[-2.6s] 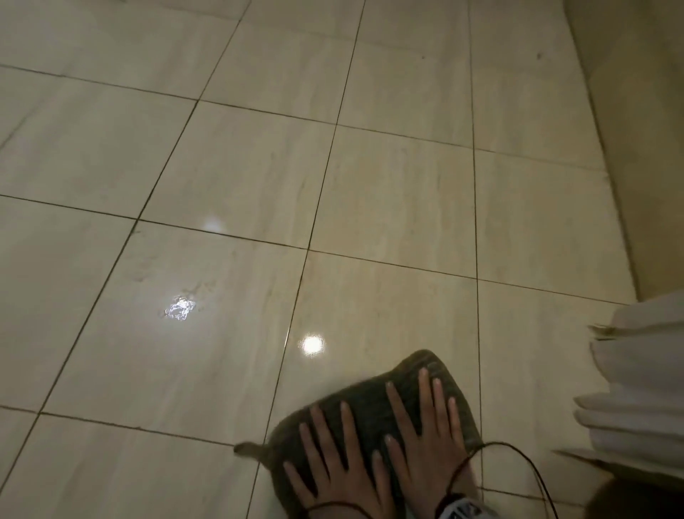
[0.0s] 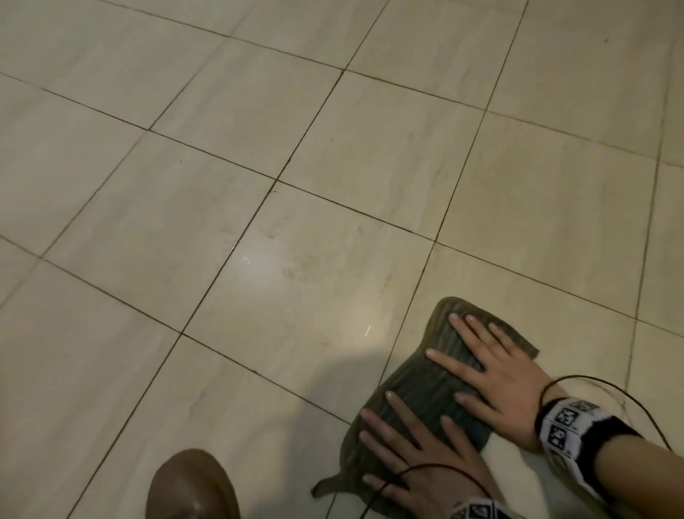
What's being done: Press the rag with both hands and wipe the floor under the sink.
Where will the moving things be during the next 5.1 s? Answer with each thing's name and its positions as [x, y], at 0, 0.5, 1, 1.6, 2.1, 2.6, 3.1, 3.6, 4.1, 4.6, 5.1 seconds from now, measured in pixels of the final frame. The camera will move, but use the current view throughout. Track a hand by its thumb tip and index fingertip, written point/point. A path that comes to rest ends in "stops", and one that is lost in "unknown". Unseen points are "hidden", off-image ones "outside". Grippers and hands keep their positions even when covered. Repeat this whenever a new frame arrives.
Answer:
green striped rag: hidden hidden hidden [332, 280] [357, 353] [344, 333] [302, 305] [196, 200] [281, 276] [172, 201] [256, 287]

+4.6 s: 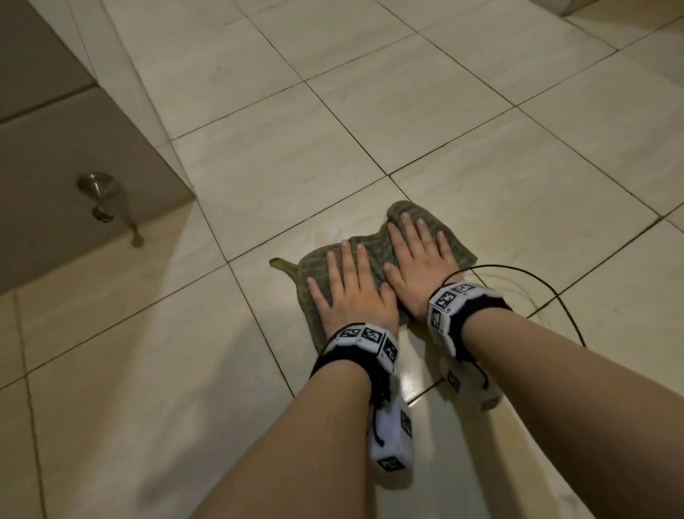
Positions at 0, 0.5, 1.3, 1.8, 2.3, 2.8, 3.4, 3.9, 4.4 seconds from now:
green striped rag: [379, 273] [431, 449] [365, 276] [370, 280] [350, 239] [320, 186] [335, 233] [333, 171] [368, 181]
left hand: [383, 280]/[356, 244] [444, 503]/[400, 429] [369, 296]/[343, 261] [370, 300]/[346, 264] [344, 254]/[320, 231] [311, 191]/[290, 171] [339, 253]/[307, 229] [333, 182]/[323, 161] [361, 190]/[343, 157]
right hand: [387, 261]/[393, 223] [446, 445]/[453, 397] [374, 271]/[383, 233] [374, 274]/[380, 237] [353, 225]/[362, 188] [326, 175]/[327, 142] [342, 216]/[344, 195] [335, 159]/[334, 128] [375, 171]/[386, 140]

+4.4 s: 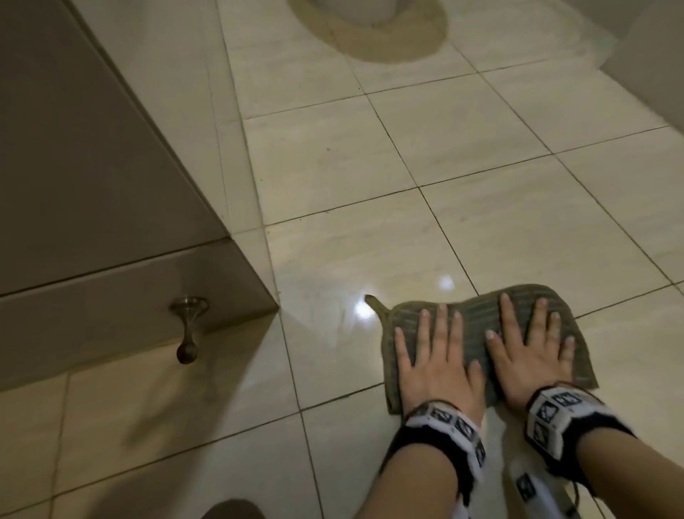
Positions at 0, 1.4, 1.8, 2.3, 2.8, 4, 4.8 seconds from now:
green striped rag: [481, 345] [363, 223] [384, 334] [404, 384] [376, 243] [403, 410] [404, 416]
left hand: [472, 358]/[457, 310] [357, 227]/[339, 197] [380, 338]/[359, 301] [401, 402]/[376, 358] [368, 245]/[350, 215] [397, 461]/[372, 397] [397, 459]/[369, 393]
right hand: [489, 332]/[509, 296] [372, 211]/[381, 185] [396, 315]/[409, 278] [421, 367]/[434, 321] [383, 228]/[397, 200] [421, 402]/[430, 365] [417, 416]/[429, 360]

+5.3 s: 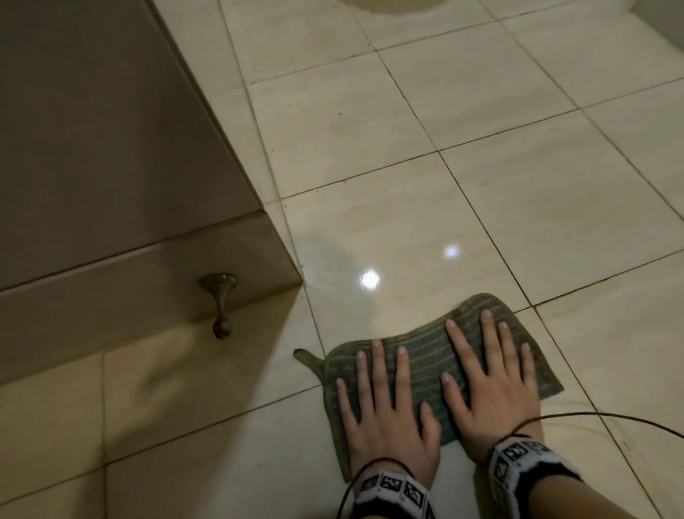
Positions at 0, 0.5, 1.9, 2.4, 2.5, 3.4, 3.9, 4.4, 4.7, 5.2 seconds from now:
green striped rag: [433, 383] [434, 377] [327, 490] [354, 517] outside [392, 396] outside [382, 393] [227, 498] [345, 400]
left hand: [428, 420]/[398, 359] [427, 408]/[400, 354] [324, 502]/[271, 481] outside/[296, 489] outside/[327, 511] [392, 406]/[359, 370] outside [375, 400]/[347, 362] [207, 500]/[174, 466] [334, 400]/[303, 365]
right hand: [448, 377]/[456, 326] [449, 373]/[458, 323] [328, 465]/[312, 410] [359, 501]/[350, 440] outside/[369, 463] [401, 384]/[403, 332] outside/[220, 494] [393, 381]/[396, 331] [236, 498]/[236, 433] [359, 396]/[362, 344]

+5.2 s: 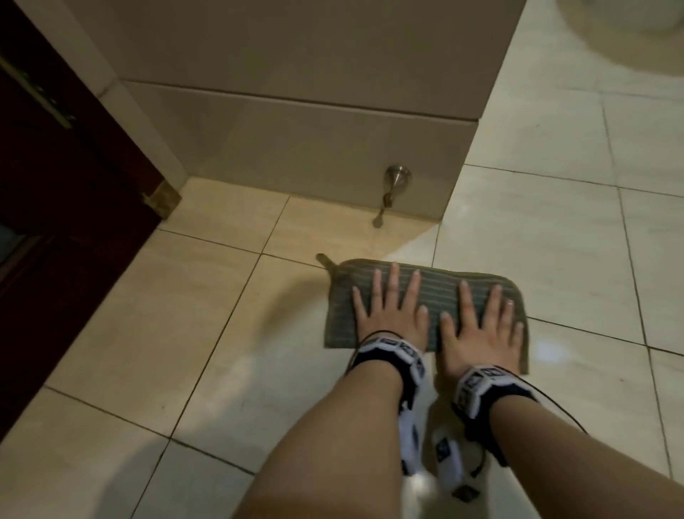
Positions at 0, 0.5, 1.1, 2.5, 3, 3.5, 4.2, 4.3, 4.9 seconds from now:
green striped rag: [430, 310] [367, 310] [396, 336] [477, 391] [267, 429] [434, 445] [418, 289] [414, 269] [383, 247]
left hand: [423, 303]/[414, 269] [358, 301]/[357, 269] [386, 324]/[379, 289] [467, 394]/[448, 345] [242, 429]/[219, 397] [439, 464]/[399, 423] [409, 285]/[402, 253] [405, 268]/[401, 236] [370, 236]/[374, 214]
right hand: [444, 313]/[466, 281] [382, 317]/[405, 280] [419, 340]/[435, 306] [488, 392]/[513, 351] [280, 425]/[290, 373] [451, 432]/[447, 375] [431, 288]/[451, 256] [426, 272]/[447, 242] [395, 248]/[420, 224]

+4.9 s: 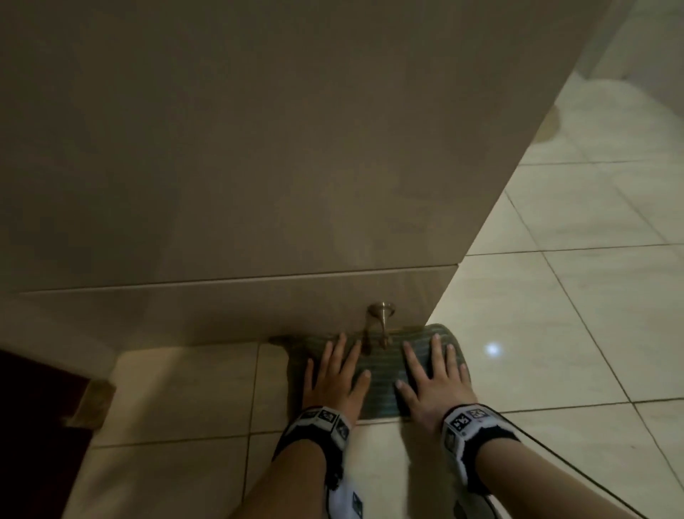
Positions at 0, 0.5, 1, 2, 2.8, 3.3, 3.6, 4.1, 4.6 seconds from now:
green striped rag: [383, 377] [351, 375] [349, 376] [333, 372] [381, 368] [253, 379] [277, 410] [242, 386] [195, 384]
left hand: [366, 370]/[359, 339] [339, 373]/[333, 337] [337, 380]/[333, 339] [331, 374]/[323, 339] [379, 374]/[367, 341] [245, 381]/[241, 347] [273, 411]/[260, 375] [235, 387]/[230, 352] [181, 368]/[140, 353]
right hand: [397, 377]/[408, 339] [375, 377]/[384, 333] [365, 392]/[378, 338] [340, 383]/[359, 337] [395, 376]/[404, 336] [261, 390]/[282, 347] [293, 429]/[305, 380] [248, 403]/[270, 357] [195, 409]/[218, 362]

